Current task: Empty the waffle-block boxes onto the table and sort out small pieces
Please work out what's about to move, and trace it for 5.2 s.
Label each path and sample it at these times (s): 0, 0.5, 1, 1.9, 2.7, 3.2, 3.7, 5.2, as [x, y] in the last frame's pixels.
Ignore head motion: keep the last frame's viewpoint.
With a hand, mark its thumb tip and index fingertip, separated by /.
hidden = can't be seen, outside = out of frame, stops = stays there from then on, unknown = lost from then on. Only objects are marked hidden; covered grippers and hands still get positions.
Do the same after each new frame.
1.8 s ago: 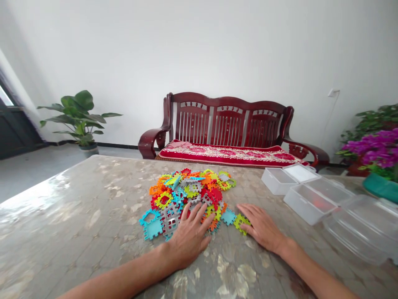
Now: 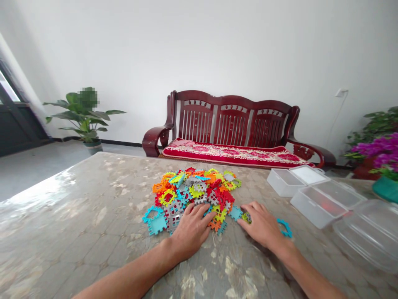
left hand: [208, 225]/[217, 215] [210, 227]/[214, 212] [208, 226]/[213, 216] [209, 229]/[210, 218] [211, 224]/[212, 221] [217, 229]/[216, 216] [215, 215]/[214, 214] [160, 178]/[160, 177]
right hand: [241, 218]/[240, 210] [234, 209]/[231, 202] [232, 212]/[230, 199] [194, 179]/[193, 170] [221, 231]/[220, 201] [228, 222]/[217, 215] [229, 218]/[217, 209] [233, 203]/[232, 196]

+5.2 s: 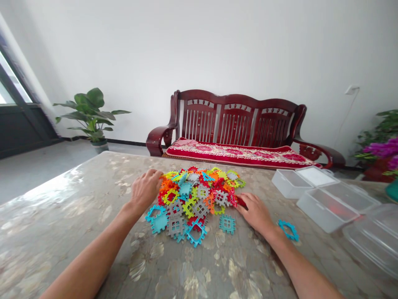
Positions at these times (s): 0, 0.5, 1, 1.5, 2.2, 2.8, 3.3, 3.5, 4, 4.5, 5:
blue open-frame waffle block: [288, 230] [288, 230] [288, 230] [288, 230] [288, 230] [288, 230] [267, 218] [248, 198] stops
teal grid waffle block: [228, 223] [228, 223] [228, 223] [228, 223] [228, 223] [234, 232] [227, 218] [215, 192] hidden hidden hidden
left hand: [163, 177]/[164, 177] [201, 246]/[210, 214] [211, 246]/[215, 229] [212, 230]/[216, 219] [223, 213]/[225, 209] [237, 248]/[241, 227] [227, 224]/[232, 216] [216, 198]/[220, 190] [174, 224]/[175, 206] [176, 236]/[180, 210] [180, 229]/[183, 209]
right hand: [237, 204]/[236, 196] [232, 206]/[233, 192] [229, 206]/[232, 192] [235, 203]/[235, 202] [240, 194]/[238, 195] [264, 217]/[260, 198] [271, 222]/[260, 215] [249, 202]/[242, 196] [212, 219]/[209, 211] [186, 240]/[190, 210] [196, 226]/[197, 211]

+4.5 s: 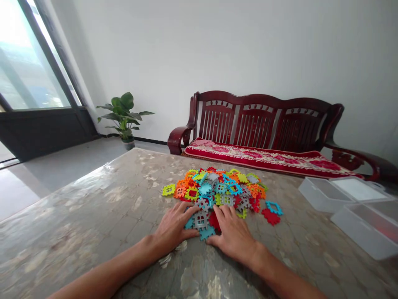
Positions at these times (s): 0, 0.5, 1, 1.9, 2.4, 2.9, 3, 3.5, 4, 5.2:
left hand: [198, 233]/[201, 208] [201, 227]/[205, 207] [205, 180]/[203, 166] [188, 172]/[190, 170] [194, 173]/[197, 172] [215, 193]/[216, 179] [229, 212]/[231, 188] [231, 209]/[240, 197] [220, 179]/[222, 175] [192, 179]/[195, 178]
right hand: [207, 239]/[211, 210] [217, 226]/[217, 211] [237, 185]/[237, 175] [249, 179]/[245, 180] [258, 186]/[250, 185] [255, 202]/[252, 187] [249, 216]/[247, 190] [249, 204]/[240, 191] [250, 191]/[248, 181] [254, 191]/[246, 189]

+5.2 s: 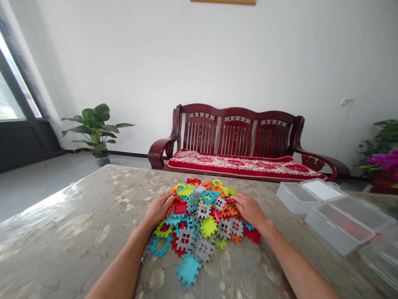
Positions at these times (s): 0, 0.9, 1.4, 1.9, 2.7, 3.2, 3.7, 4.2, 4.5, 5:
left hand: [173, 196]/[177, 195] [174, 194]/[177, 193] [175, 197]/[178, 195] [175, 198]/[177, 195] [175, 196]/[177, 194] [203, 202]/[206, 191] [196, 195]/[199, 185] [155, 189]/[157, 187] [166, 193]/[167, 191] [171, 196]/[173, 194]
right hand: [237, 203]/[229, 201] [245, 205]/[241, 200] [232, 227]/[227, 215] [211, 243]/[200, 241] [232, 203]/[234, 210] [228, 206]/[228, 210] [237, 199]/[234, 194] [249, 204]/[245, 198] [244, 202]/[244, 203] [250, 203]/[247, 199]

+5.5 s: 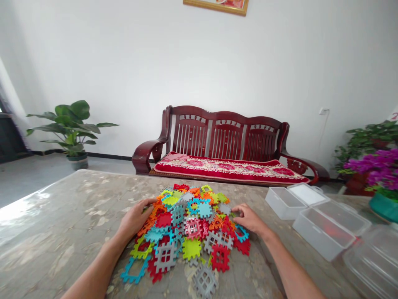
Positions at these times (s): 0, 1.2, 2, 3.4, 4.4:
small lime waffle piece: hidden [240, 201] [241, 206] [244, 209] [244, 209]
right hand: [235, 218]/[232, 212] [246, 205]/[242, 201] [245, 210]/[238, 202] [227, 213]/[223, 207] [224, 204]/[221, 200]

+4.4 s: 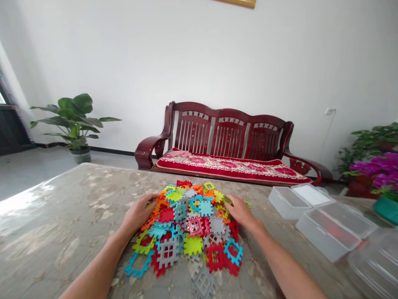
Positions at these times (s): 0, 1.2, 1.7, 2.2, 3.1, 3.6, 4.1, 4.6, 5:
right hand: [227, 203]/[224, 198] [248, 210]/[244, 203] [244, 209]/[242, 204] [244, 208]/[244, 203] unknown

